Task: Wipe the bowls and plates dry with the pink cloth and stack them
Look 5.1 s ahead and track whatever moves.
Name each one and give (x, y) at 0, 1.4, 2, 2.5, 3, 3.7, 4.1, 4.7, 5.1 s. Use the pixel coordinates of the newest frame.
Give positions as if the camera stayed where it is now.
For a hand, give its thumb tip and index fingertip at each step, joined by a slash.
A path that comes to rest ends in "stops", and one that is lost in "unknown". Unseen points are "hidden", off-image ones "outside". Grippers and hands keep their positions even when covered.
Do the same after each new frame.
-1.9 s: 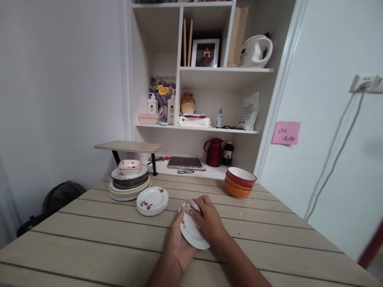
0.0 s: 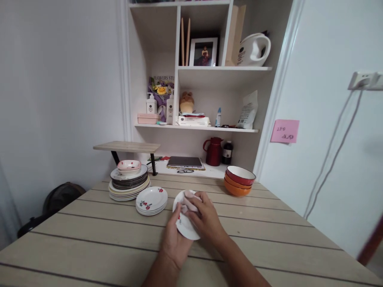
small white plate with red flowers: (189, 214) (184, 214) (194, 223) (186, 219) (183, 218) (194, 224) (179, 216) (177, 216) (194, 224)
pink cloth: (189, 204) (181, 221) (194, 207) (181, 223) (188, 211) (190, 207) (184, 221) (187, 217) (190, 207)
left hand: (183, 204)/(190, 196) (177, 205)/(186, 201) (185, 207)/(195, 205) (175, 207)/(188, 207) (172, 206)/(184, 201) (182, 207)/(194, 205) (171, 206)/(180, 200) (170, 207)/(179, 201) (184, 208)/(194, 206)
right hand: (188, 211)/(183, 202) (181, 229)/(179, 221) (193, 208)/(192, 204) (181, 236)/(176, 227) (189, 218)/(185, 211) (189, 213)/(187, 205) (183, 230)/(182, 226) (186, 222)/(186, 219) (190, 213)/(186, 201)

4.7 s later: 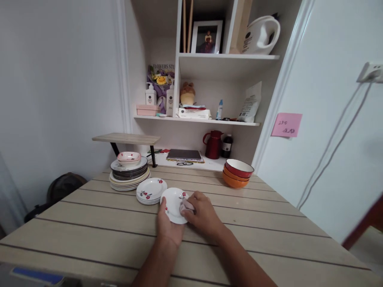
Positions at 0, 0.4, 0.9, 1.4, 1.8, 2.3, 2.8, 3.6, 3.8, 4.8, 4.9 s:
small white plate with red flowers: (176, 206) (192, 212) (180, 205) (175, 204) (190, 209) (186, 205) (172, 202) (187, 204) (183, 206) (175, 203) (183, 204)
pink cloth: (186, 206) (189, 197) (178, 207) (179, 205) (184, 198) (179, 204) (176, 208) (179, 203) (187, 199) (173, 209) (175, 208)
left hand: (169, 198)/(177, 192) (183, 199)/(193, 197) (173, 196)/(182, 190) (167, 197)/(175, 189) (180, 196)/(188, 190) (174, 196)/(185, 191) (165, 196)/(174, 190) (175, 194)/(186, 191) (174, 196)/(182, 189) (165, 196)/(177, 192) (171, 195)/(182, 192)
right hand: (184, 211)/(185, 208) (188, 203)/(185, 192) (180, 214)/(171, 201) (183, 214)/(175, 197) (186, 203)/(179, 191) (180, 213)/(171, 200) (178, 218)/(169, 207) (179, 214)/(171, 201) (186, 203)/(180, 193) (177, 222)/(168, 210) (177, 219)/(168, 207)

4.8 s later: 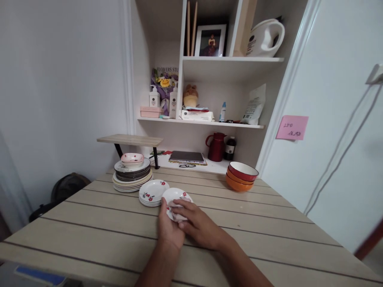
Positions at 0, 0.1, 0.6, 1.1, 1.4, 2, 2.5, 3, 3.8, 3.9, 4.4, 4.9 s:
small white plate with red flowers: (178, 205) (187, 206) (175, 206) (184, 208) (177, 204) (175, 206) (182, 207) (188, 209) (182, 207) (176, 205) (187, 206) (183, 203)
pink cloth: (176, 211) (178, 210) (181, 209) (188, 202) (175, 210) (179, 210) (186, 203) (183, 201) (185, 203) (181, 207) (184, 211) (187, 202)
left hand: (168, 197)/(180, 194) (174, 197)/(185, 194) (167, 198)/(177, 192) (175, 199)/(183, 192) (168, 197)/(178, 193) (167, 197)/(177, 193) (174, 197)/(184, 191) (179, 198)/(188, 192) (173, 198)/(183, 191) (168, 198)/(178, 192) (181, 196)/(188, 193) (184, 200)/(185, 188)
right hand: (181, 225)/(171, 212) (180, 222)/(171, 209) (183, 219)/(175, 211) (188, 209)/(182, 197) (181, 224)/(172, 208) (182, 223)/(173, 210) (188, 210)/(180, 197) (187, 211)/(180, 193) (187, 212)/(180, 196) (184, 217)/(176, 201) (180, 223)/(175, 199) (199, 192)/(202, 185)

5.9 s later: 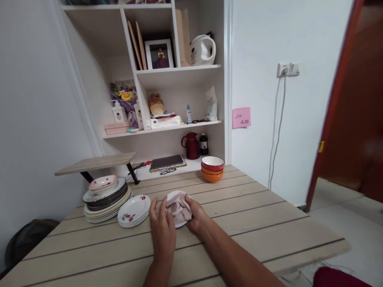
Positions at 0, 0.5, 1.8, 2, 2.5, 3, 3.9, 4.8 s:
small white plate with red flowers: (177, 209) (174, 212) (177, 213) (177, 213) (177, 213) (178, 212) (176, 213) (173, 223)
pink cloth: (180, 209) (182, 211) (175, 213) (178, 212) (178, 212) (179, 212) (177, 216) (171, 215)
left hand: (169, 211)/(168, 199) (186, 218)/(184, 204) (176, 218)/(178, 206) (176, 218)/(178, 206) (176, 219)/(177, 206) (176, 223)/(175, 204) (177, 220)/(180, 208) (169, 212)/(172, 206)
right hand: (184, 195)/(176, 199) (180, 196)/(176, 204) (181, 195)/(176, 201) (180, 197)/(178, 201) (180, 197)/(179, 201) (180, 196)/(178, 200) (184, 192)/(174, 203) (177, 198)/(167, 207)

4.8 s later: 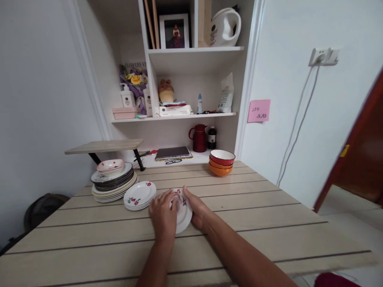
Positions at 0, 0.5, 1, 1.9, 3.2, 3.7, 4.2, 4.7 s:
small white plate with red flowers: (177, 210) (182, 199) (178, 207) (181, 199) (185, 195) (181, 200) (176, 209) (179, 201)
pink cloth: (175, 203) (182, 199) (184, 205) (184, 204) (184, 202) (174, 200) (172, 201) (184, 204)
left hand: (174, 199)/(177, 194) (182, 204)/(177, 189) (182, 206)/(189, 199) (184, 207)/(189, 199) (182, 206)/(188, 197) (173, 202)/(174, 193) (171, 199)/(172, 193) (183, 207)/(187, 198)
right hand: (183, 187)/(172, 195) (189, 184)/(181, 188) (185, 185)/(178, 193) (188, 185)/(182, 188) (193, 181)/(184, 185) (188, 185)/(180, 188) (178, 191)/(173, 194) (187, 185)/(181, 190)

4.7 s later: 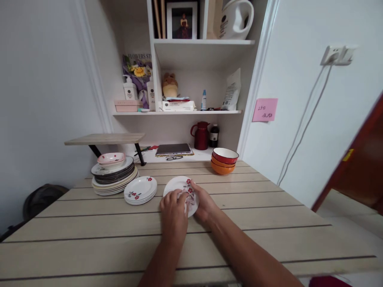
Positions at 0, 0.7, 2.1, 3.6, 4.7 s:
pink cloth: (186, 200) (182, 195) (188, 203) (187, 196) (178, 184)
left hand: (184, 203)/(189, 195) (183, 200)/(182, 188) (188, 201)/(191, 200) (183, 197)/(190, 191) (176, 184)/(177, 179)
right hand: (189, 181)/(182, 186) (192, 180)/(184, 182) (189, 179)/(183, 185) (187, 180)/(182, 185) (192, 175)/(184, 177)

